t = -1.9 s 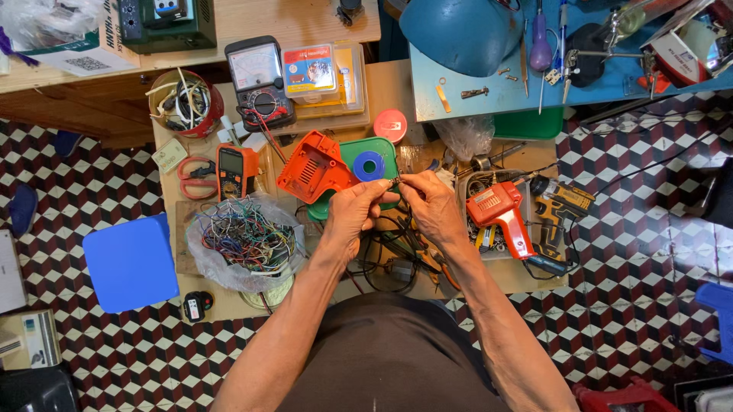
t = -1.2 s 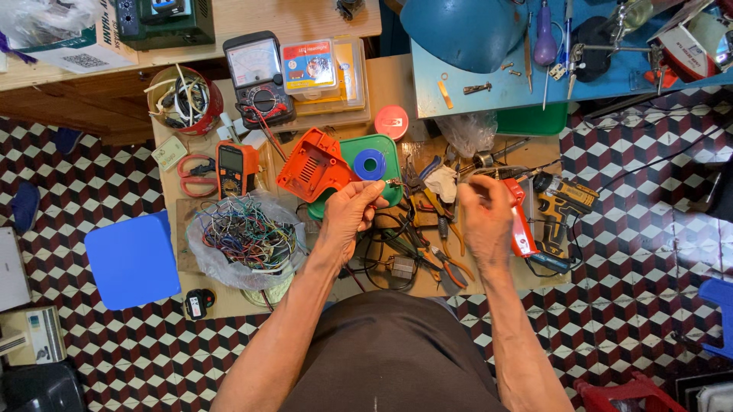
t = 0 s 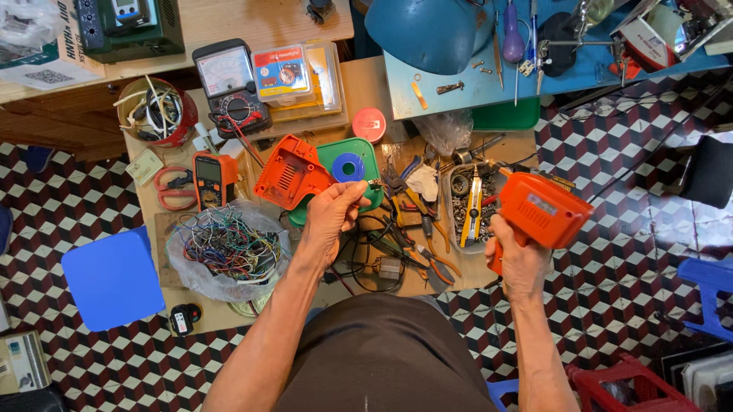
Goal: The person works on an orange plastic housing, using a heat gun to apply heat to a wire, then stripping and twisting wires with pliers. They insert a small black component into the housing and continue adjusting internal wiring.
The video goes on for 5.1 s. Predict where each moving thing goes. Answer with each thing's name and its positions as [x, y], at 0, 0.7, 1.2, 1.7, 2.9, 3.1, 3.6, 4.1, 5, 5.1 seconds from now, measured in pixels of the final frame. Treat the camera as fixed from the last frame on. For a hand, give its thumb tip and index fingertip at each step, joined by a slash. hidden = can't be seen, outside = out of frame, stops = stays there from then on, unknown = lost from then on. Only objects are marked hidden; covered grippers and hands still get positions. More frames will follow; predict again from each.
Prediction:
orange soldering gun: [538, 213] [459, 185] [693, 145] outside [467, 172] [441, 177] [445, 178] stops
right hand: [497, 223]/[503, 214] [426, 207]/[428, 198] [602, 140]/[599, 141] outside [438, 197]/[437, 190] [417, 204]/[419, 198] [423, 207]/[423, 202] stops

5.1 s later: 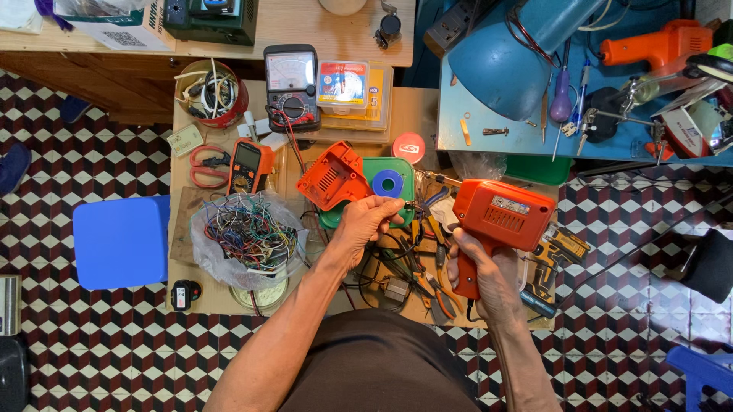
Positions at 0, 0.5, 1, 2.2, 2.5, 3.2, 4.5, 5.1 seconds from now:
orange soldering gun: [503, 215] [496, 248] [486, 250] stops
right hand: [459, 238]/[456, 237] [456, 269]/[456, 260] [448, 272]/[449, 267] stops

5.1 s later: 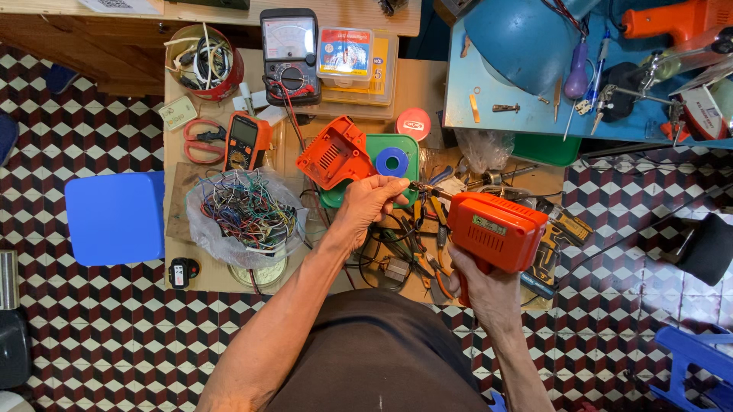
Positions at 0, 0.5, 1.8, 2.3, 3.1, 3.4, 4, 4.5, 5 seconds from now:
orange soldering gun: [495, 232] [495, 232] [502, 232] [531, 243] [525, 245] [497, 226] [503, 227] stops
right hand: [454, 253]/[454, 248] [454, 254]/[455, 251] [460, 253]/[459, 250] [479, 256]/[482, 246] [514, 266]/[548, 265] [498, 234]/[538, 220] [407, 203]/[422, 184] [411, 202]/[419, 190] [413, 200]/[417, 186]

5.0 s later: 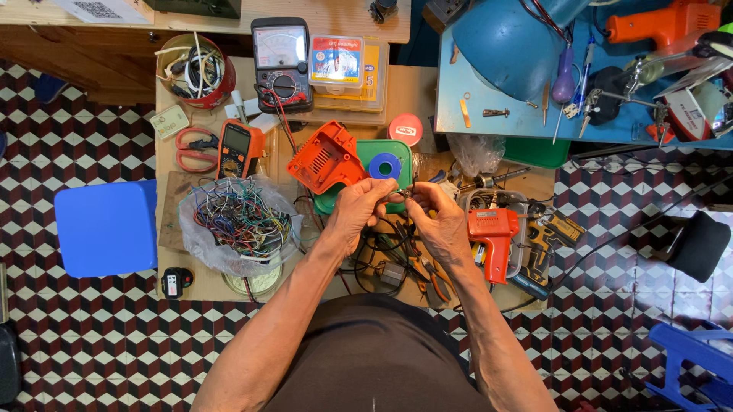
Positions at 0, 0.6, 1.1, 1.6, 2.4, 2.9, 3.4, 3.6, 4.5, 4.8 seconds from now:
small black switch component: [402, 191] [415, 198] [420, 203] [419, 199] [422, 194] [425, 195] [410, 191] [406, 193] [405, 200] [419, 185]
short dark wire: hidden [429, 190] [446, 192] [455, 196] [455, 201] [457, 213] [448, 219] [449, 219] [451, 216] [468, 194]
left hand: [389, 181]/[393, 191] [397, 194]/[403, 184] [423, 211]/[424, 194] [414, 212]/[419, 188] [416, 200]/[416, 172] [413, 190]/[420, 192] [407, 201]/[411, 189] [406, 207]/[408, 192] [407, 210]/[406, 196] [421, 196]/[418, 182]
right hand: [407, 203]/[410, 189] [422, 210]/[423, 195] [434, 211]/[433, 192] [440, 209]/[437, 201] [443, 209]/[437, 205] [439, 217]/[435, 210] [426, 218]/[428, 216] [429, 216]/[432, 214] [431, 212]/[433, 212] [444, 192]/[444, 192]

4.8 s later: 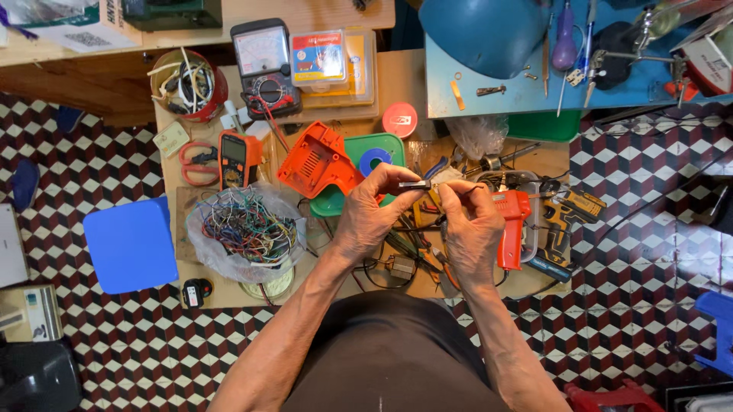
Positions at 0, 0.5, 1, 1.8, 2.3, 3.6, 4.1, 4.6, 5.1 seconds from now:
small black switch component: [415, 184] [426, 164] [428, 157] [429, 160] [431, 156] [442, 154] [431, 167] [432, 163] [428, 141]
short dark wire: [470, 189] [474, 159] [476, 156] [475, 159] [472, 164] [476, 167] [478, 164] [477, 164] [463, 162]
left hand: [418, 196]/[414, 181] [430, 172]/[427, 157] [430, 167]/[423, 155] [436, 167]/[430, 154] [435, 163]/[429, 148] [438, 141]/[431, 130] [447, 124]/[442, 135] [452, 122]/[437, 138] [422, 125]/[421, 116]
right hand: [444, 189]/[444, 188] [452, 167]/[450, 158] [452, 162]/[449, 159] [452, 161]/[452, 161] [450, 169]/[449, 163] [453, 169]/[450, 164] [454, 165]/[447, 163] [458, 162]/[447, 163] [444, 168]/[444, 154]

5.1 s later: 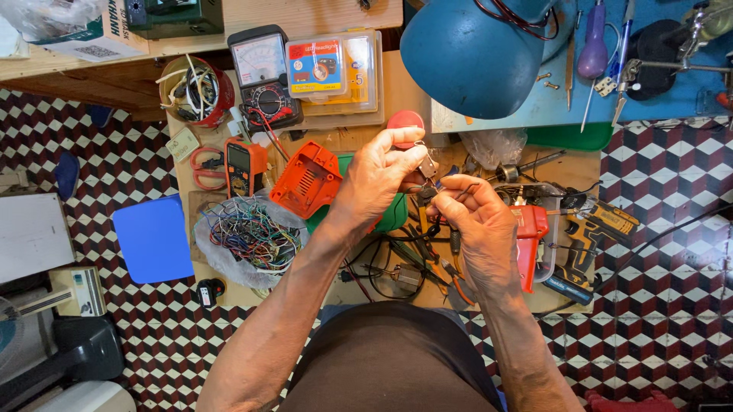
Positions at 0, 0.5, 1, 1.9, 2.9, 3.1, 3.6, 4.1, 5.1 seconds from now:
small black switch component: [426, 167] [422, 168] [410, 180] [405, 190] [412, 196] [408, 194] [424, 196] [425, 204] [391, 233]
left hand: [419, 151]/[421, 136] [412, 152]/[421, 136] [416, 190]/[418, 164] [411, 202]/[406, 186] [410, 207]/[413, 186] [409, 203]/[411, 177] [387, 188]/[394, 160] [390, 248]/[392, 223] [324, 252]/[337, 247]
right hand: [442, 199]/[444, 181] [441, 201]/[444, 183] [435, 200]/[440, 189] [436, 196]/[431, 193] [442, 198]/[433, 197] [442, 200]/[431, 198] [433, 216]/[427, 218] [435, 223]/[429, 218] [401, 251]/[398, 244]

